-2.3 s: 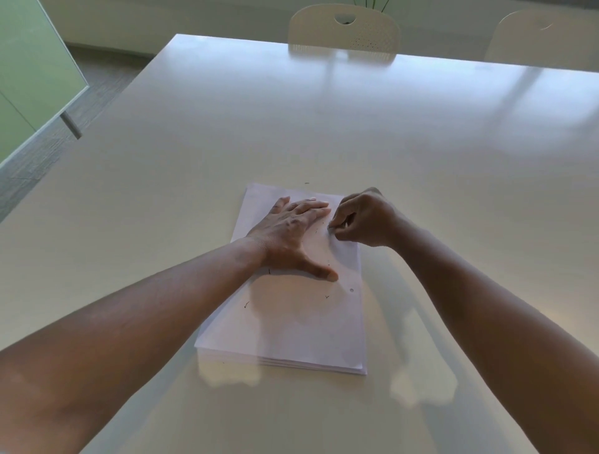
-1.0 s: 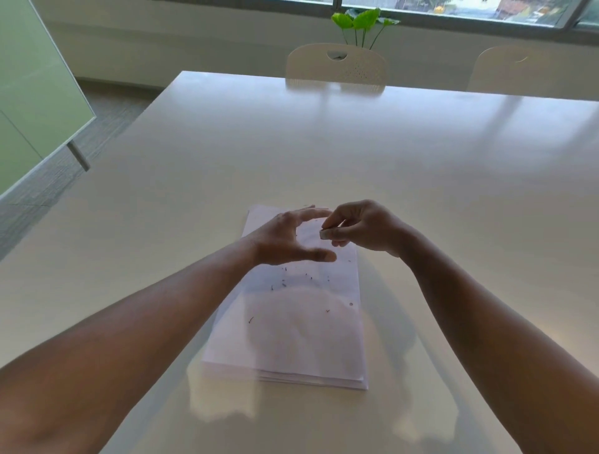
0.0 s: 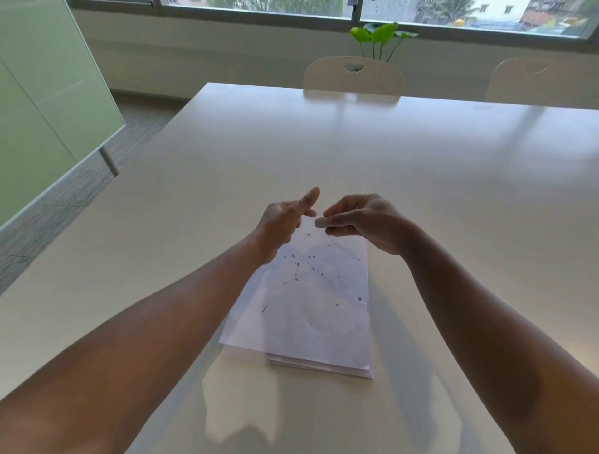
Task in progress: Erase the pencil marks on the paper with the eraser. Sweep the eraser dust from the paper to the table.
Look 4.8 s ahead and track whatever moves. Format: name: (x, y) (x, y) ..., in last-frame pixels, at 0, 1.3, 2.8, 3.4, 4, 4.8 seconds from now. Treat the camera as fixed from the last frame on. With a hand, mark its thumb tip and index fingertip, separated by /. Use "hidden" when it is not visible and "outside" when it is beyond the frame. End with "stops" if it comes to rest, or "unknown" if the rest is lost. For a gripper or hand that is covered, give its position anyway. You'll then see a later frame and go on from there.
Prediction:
small grey eraser: (321, 223) (324, 226) (324, 224) (322, 224) (362, 200) (394, 224)
left hand: (315, 189)/(314, 215) (321, 210)/(322, 217) (322, 220)/(323, 216) (321, 213)/(319, 216) (326, 207)/(316, 219) (288, 222)/(299, 211)
right hand: (323, 224)/(325, 219) (330, 218)/(325, 225) (324, 229)/(329, 225) (321, 229)/(327, 223) (367, 207)/(366, 207) (400, 222)/(399, 226)

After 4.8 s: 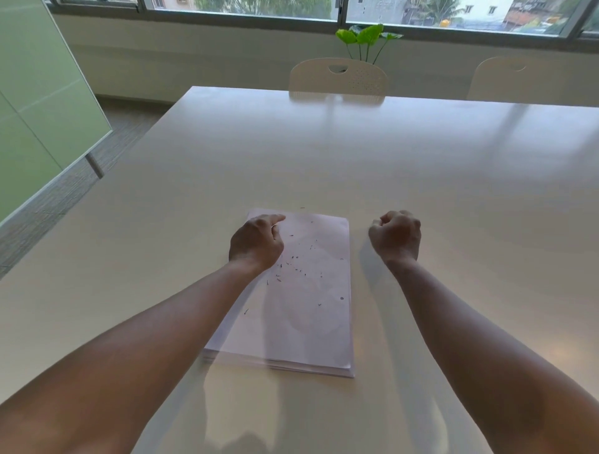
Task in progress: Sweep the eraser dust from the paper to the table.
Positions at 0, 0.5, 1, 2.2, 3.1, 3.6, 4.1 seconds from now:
left hand: (270, 224)/(282, 213) (270, 220)/(282, 207) (266, 225)/(282, 211) (265, 225)/(283, 207) (265, 227)/(280, 217) (271, 227)/(283, 211) (325, 205)/(331, 199)
right hand: (381, 220)/(381, 225) (299, 238)/(306, 222) (291, 243)/(298, 226) (281, 207)/(290, 202) (302, 226)/(298, 208) (298, 232)/(296, 231) (296, 229)/(298, 225)

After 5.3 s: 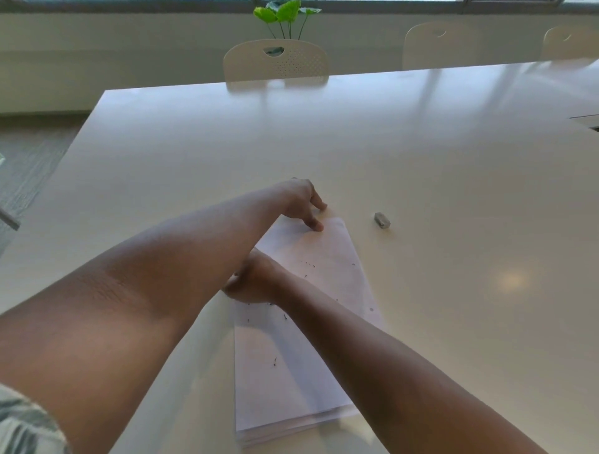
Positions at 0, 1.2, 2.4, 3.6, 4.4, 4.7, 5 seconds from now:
left hand: (321, 228)/(320, 204) (320, 226)/(322, 202) (274, 224)/(280, 213) (252, 228)/(278, 226) stops
right hand: (218, 276)/(219, 277) (244, 250)/(257, 259) (289, 263)/(282, 256) (250, 262)/(264, 268) (194, 279)/(216, 288) (198, 280)/(207, 286) (282, 252)/(304, 247)

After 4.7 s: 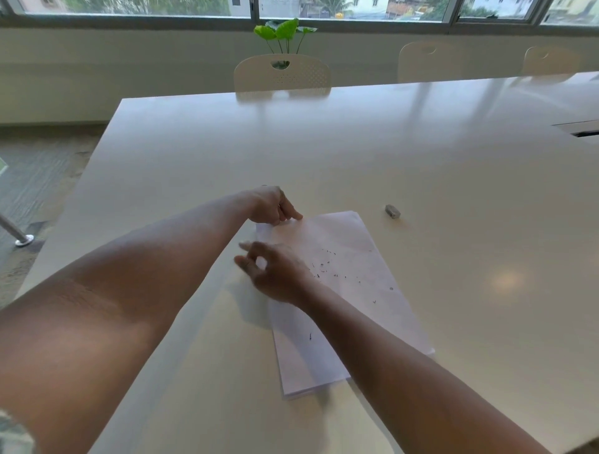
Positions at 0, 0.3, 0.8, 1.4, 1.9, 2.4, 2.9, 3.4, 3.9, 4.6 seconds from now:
left hand: (274, 217)/(296, 217) (274, 215)/(298, 216) (274, 216)/(296, 215) (275, 218)/(294, 211) (270, 223)/(287, 212) (269, 223)/(287, 212) (267, 220)/(291, 217) (272, 217)/(296, 216) (305, 217)/(324, 215) (299, 217)/(323, 213)
right hand: (237, 258)/(243, 265) (309, 236)/(325, 234) (293, 238)/(305, 225) (279, 241)/(280, 237) (266, 252)/(279, 265) (253, 248)/(261, 264) (287, 230)/(275, 240) (325, 225)/(317, 230) (325, 229)/(316, 231) (321, 236)/(314, 230)

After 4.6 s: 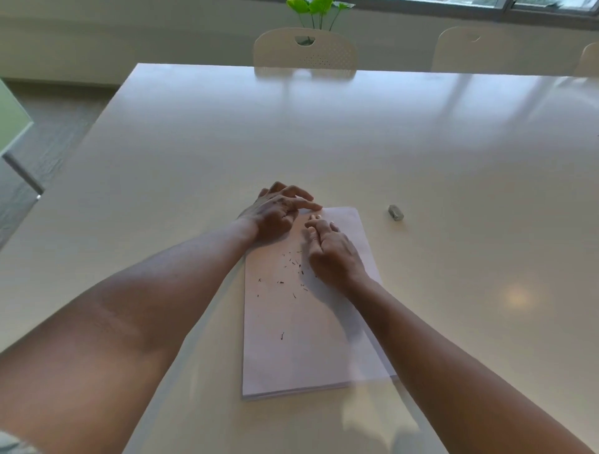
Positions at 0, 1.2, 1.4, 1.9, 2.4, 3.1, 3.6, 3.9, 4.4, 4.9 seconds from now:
left hand: (293, 207)/(319, 206) (297, 208)/(322, 207) (298, 208)/(321, 206) (300, 208)/(322, 206) (298, 207)/(322, 206) (297, 208)/(323, 206) (298, 208)/(321, 206) (298, 208)/(321, 207) (298, 210)/(319, 211) (297, 211)/(313, 217)
right hand: (310, 230)/(306, 223) (298, 266)/(294, 245) (287, 260)/(280, 237) (282, 258)/(282, 237) (299, 258)/(301, 241) (317, 275)/(327, 257) (302, 283)/(321, 267) (280, 279)/(288, 260) (282, 279)/(286, 261) (288, 285)/(294, 260)

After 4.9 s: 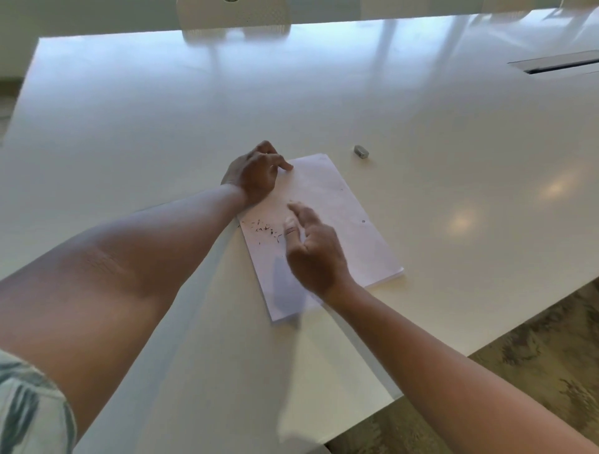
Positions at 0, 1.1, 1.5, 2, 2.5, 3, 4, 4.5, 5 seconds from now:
left hand: (274, 164)/(290, 167) (280, 191)/(284, 168) (281, 191)/(285, 170) (281, 192)/(283, 170) (282, 191)/(283, 169) (282, 192)/(283, 168) (281, 190)/(286, 169) (282, 190)/(288, 168) (287, 187)/(291, 166)
right hand: (288, 221)/(287, 202) (254, 238)/(258, 217) (245, 229)/(250, 212) (227, 235)/(225, 223) (236, 218)/(244, 204) (222, 208)/(226, 194) (259, 220)/(247, 215) (275, 220)/(269, 215) (281, 219)/(275, 211)

